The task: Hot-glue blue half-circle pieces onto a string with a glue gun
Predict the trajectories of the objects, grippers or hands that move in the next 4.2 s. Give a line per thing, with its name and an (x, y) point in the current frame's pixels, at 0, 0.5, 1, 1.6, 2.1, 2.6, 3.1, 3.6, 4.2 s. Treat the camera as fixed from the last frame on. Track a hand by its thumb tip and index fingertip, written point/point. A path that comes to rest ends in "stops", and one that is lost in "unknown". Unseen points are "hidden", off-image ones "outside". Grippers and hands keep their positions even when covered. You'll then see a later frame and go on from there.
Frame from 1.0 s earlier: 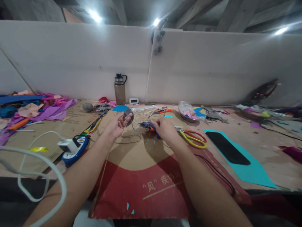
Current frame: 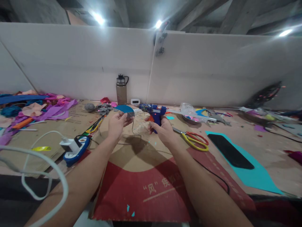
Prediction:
dark blue hot glue gun: (156, 112) (149, 116) (149, 116) (151, 115) (154, 114) (155, 123) (157, 113) (148, 116) (149, 116)
right hand: (151, 121)/(149, 117) (147, 125)/(147, 121) (147, 124)/(147, 120) (149, 123)/(148, 119) (151, 122)/(151, 119) (155, 127)/(158, 129) (154, 123)/(153, 119) (146, 126)/(146, 124) (146, 125)/(147, 126)

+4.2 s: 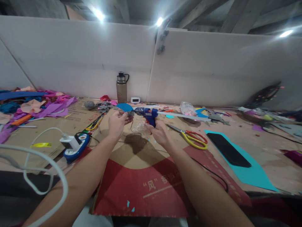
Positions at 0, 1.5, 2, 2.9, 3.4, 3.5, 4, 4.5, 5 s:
blue half-circle piece with gray string wrapping: (126, 109) (135, 114) (136, 113) (139, 114) (138, 114) (139, 114) (139, 114) (139, 116) (142, 119)
dark blue hot glue gun: (149, 114) (159, 126) (159, 126) hidden hidden hidden hidden hidden hidden
left hand: (129, 112)/(125, 113) (136, 117)/(134, 118) (136, 116)/(135, 116) (138, 117)/(135, 117) (138, 118)/(135, 117) (138, 118)/(135, 118) (138, 118)/(136, 119) (139, 119)/(137, 119) (143, 119)/(142, 123)
right hand: (146, 123)/(148, 124) (138, 119)/(144, 117) (139, 119)/(141, 119) (148, 117)/(147, 118) (147, 117)/(146, 118) (147, 117)/(146, 119) (146, 117)/(149, 120) (145, 120)/(148, 122) (142, 120)/(143, 122)

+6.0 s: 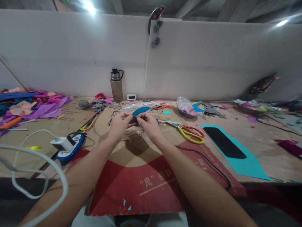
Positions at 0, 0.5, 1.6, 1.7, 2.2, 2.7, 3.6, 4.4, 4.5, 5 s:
blue half-circle piece with gray string wrapping: (139, 113) (138, 113) (124, 105) (125, 105) (125, 105) (127, 105) stops
dark blue hot glue gun: hidden hidden hidden (149, 122) (149, 108) (144, 112) (146, 110) (148, 109) (148, 109) (151, 112)
left hand: (134, 115)/(133, 116) (134, 114)/(133, 115) (120, 108)/(120, 109) stops

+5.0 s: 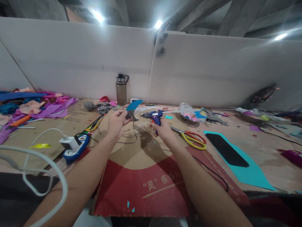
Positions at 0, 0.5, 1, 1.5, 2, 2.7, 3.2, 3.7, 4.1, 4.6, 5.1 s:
blue half-circle piece with gray string wrapping: (133, 107) (136, 109) (136, 110) (139, 111) (141, 113) (141, 113) (141, 115) (142, 116) (139, 115) (139, 117) (140, 118)
dark blue hot glue gun: (155, 116) (158, 122) (162, 129) (162, 129) (162, 129) hidden hidden hidden hidden hidden hidden
left hand: (128, 111)/(127, 112) (130, 112)/(130, 112) (131, 113)/(131, 112) (133, 114)/(133, 114) (136, 115)/(135, 116) (136, 115)/(135, 116) (137, 118)/(136, 117) (145, 123)/(141, 119) (142, 121)/(141, 124) (143, 121)/(140, 124) (141, 120)/(138, 123)
right hand: (152, 123)/(153, 122) (142, 121)/(147, 119) (139, 117)/(141, 117) (139, 118)/(141, 118) (145, 115)/(145, 117) (145, 114)/(146, 117) (143, 117)/(146, 119) (143, 117)/(143, 120) (143, 119)/(143, 118) (146, 118)/(145, 119) (146, 119)/(146, 121)

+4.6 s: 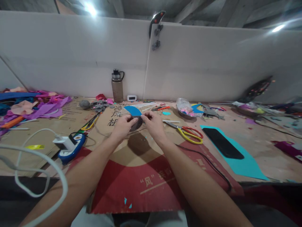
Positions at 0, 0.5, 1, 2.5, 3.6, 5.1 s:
blue half-circle piece with gray string wrapping: (135, 115) (136, 116) (136, 115) (120, 107) stops
dark blue hot glue gun: hidden hidden hidden (156, 109) (145, 114) (147, 113)
left hand: (139, 119)/(136, 122) (137, 117)/(134, 120) (136, 117)/(133, 119) (121, 108)/(118, 110) (125, 109)/(122, 111) (124, 109)/(121, 110)
right hand: (142, 115)/(141, 116) (143, 116)/(142, 118) (142, 115)/(144, 118) (152, 120)/(152, 114) (142, 122)/(142, 118) (143, 121)/(143, 117)

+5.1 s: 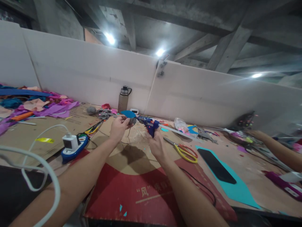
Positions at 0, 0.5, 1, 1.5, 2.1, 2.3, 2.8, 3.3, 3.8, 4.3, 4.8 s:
blue half-circle piece with gray string wrapping: (130, 116) (131, 117) (136, 119) (136, 120) (138, 121) (138, 121) (139, 122) (142, 126) (144, 123) (144, 124) (139, 120)
left hand: (131, 118)/(128, 118) (131, 118)/(128, 119) (134, 123)/(134, 122) (137, 121)/(134, 123) (138, 122)/(134, 122) (138, 122)/(134, 122) (138, 123)/(137, 124) (143, 129)/(141, 124) (143, 130)/(142, 124) (143, 126)/(142, 127) (135, 121)/(134, 123)
right hand: (147, 131)/(147, 128) (148, 131)/(148, 131) (140, 128)/(144, 127) (145, 123)/(144, 125) (146, 124)/(145, 124) (146, 124)/(144, 124) (144, 127)/(146, 128) (143, 127)/(144, 127) (144, 125)/(145, 126) (143, 126)/(143, 127) (142, 128)/(143, 129)

